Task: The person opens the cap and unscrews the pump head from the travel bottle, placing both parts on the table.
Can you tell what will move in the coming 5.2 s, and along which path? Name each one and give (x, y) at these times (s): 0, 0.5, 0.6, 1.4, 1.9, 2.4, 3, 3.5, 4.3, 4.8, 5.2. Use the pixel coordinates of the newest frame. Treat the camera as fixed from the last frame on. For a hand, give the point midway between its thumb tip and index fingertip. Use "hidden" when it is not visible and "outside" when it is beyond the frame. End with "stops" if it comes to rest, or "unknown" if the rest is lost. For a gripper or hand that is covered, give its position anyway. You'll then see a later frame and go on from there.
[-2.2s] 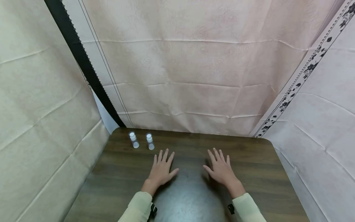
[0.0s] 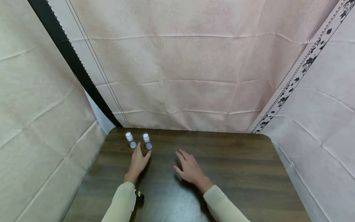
clear travel bottle: (148, 144) (148, 144) (148, 144) (147, 144) (148, 144) (150, 143) (159, 142) (168, 148) (183, 154) (188, 157) (189, 158)
clear plastic cap: (145, 136) (145, 136) (145, 136) (145, 137) (146, 137) (150, 135) (162, 134) (176, 141) (194, 151) (198, 156) (200, 157)
white pump head: (146, 138) (146, 138) (146, 138) (146, 139) (146, 139) (150, 137) (162, 137) (174, 142) (191, 152) (195, 156) (197, 157)
left hand: (143, 146) (145, 141) (145, 141) (146, 143) (147, 143) (150, 141) (160, 142) (170, 147) (184, 154) (186, 156) (187, 157)

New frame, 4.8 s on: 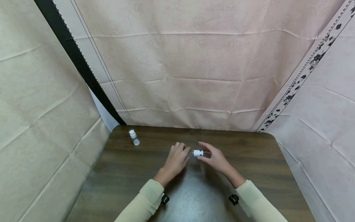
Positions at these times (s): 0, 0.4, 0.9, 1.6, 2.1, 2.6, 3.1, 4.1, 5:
clear travel bottle: (190, 154) (192, 155) (192, 155) (193, 156) (193, 158) (194, 159) (193, 160) (186, 156) (186, 159)
clear plastic cap: (200, 153) (202, 154) (202, 154) (202, 157) (203, 159) (204, 160) (204, 162) (209, 153) (210, 145)
white pump head: (197, 153) (199, 154) (200, 154) (199, 157) (200, 158) (201, 160) (201, 161) (194, 155) (194, 157)
left hand: (189, 153) (190, 154) (191, 155) (191, 154) (191, 156) (193, 159) (193, 160) (186, 157) (186, 159)
right hand: (196, 150) (197, 154) (198, 154) (197, 157) (197, 158) (199, 160) (199, 162) (205, 154) (206, 146)

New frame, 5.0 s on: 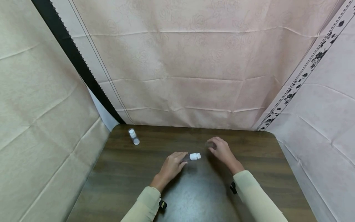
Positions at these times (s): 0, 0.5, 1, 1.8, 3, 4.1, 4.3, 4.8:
clear travel bottle: (186, 158) (186, 159) (187, 159) (188, 159) (191, 161) (198, 164) stops
white pump head: (195, 157) (194, 157) (194, 157) (195, 158) (200, 160) (204, 164) stops
left hand: (186, 158) (186, 159) (186, 159) (187, 159) (190, 160) (195, 162) stops
right hand: (207, 145) (207, 145) (207, 145) (208, 144) (212, 152) (202, 161) stops

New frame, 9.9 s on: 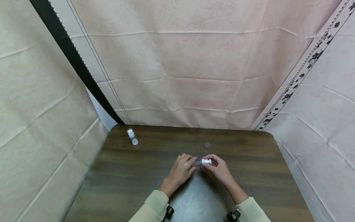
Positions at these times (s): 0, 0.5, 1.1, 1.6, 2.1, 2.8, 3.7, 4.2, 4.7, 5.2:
white pump head: (206, 162) (207, 161) (208, 160) (208, 161) (207, 158) (217, 150) (221, 145) stops
right hand: (202, 161) (204, 160) (205, 158) (206, 160) (206, 158) (216, 149) (220, 144) stops

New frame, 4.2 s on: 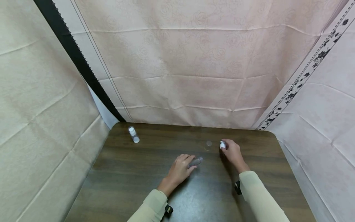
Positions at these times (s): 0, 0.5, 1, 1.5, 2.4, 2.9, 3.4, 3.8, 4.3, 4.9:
clear travel bottle: (196, 162) (195, 161) (195, 160) (194, 152) (194, 141) (193, 141) stops
left hand: (195, 162) (194, 161) (194, 160) (192, 151) (194, 141) (193, 140) (192, 141) (189, 142) (178, 145) (160, 148)
right hand: (221, 144) (221, 145) (220, 145) (222, 143) (222, 149) (214, 163) (210, 168) (209, 166) (198, 163) (186, 161)

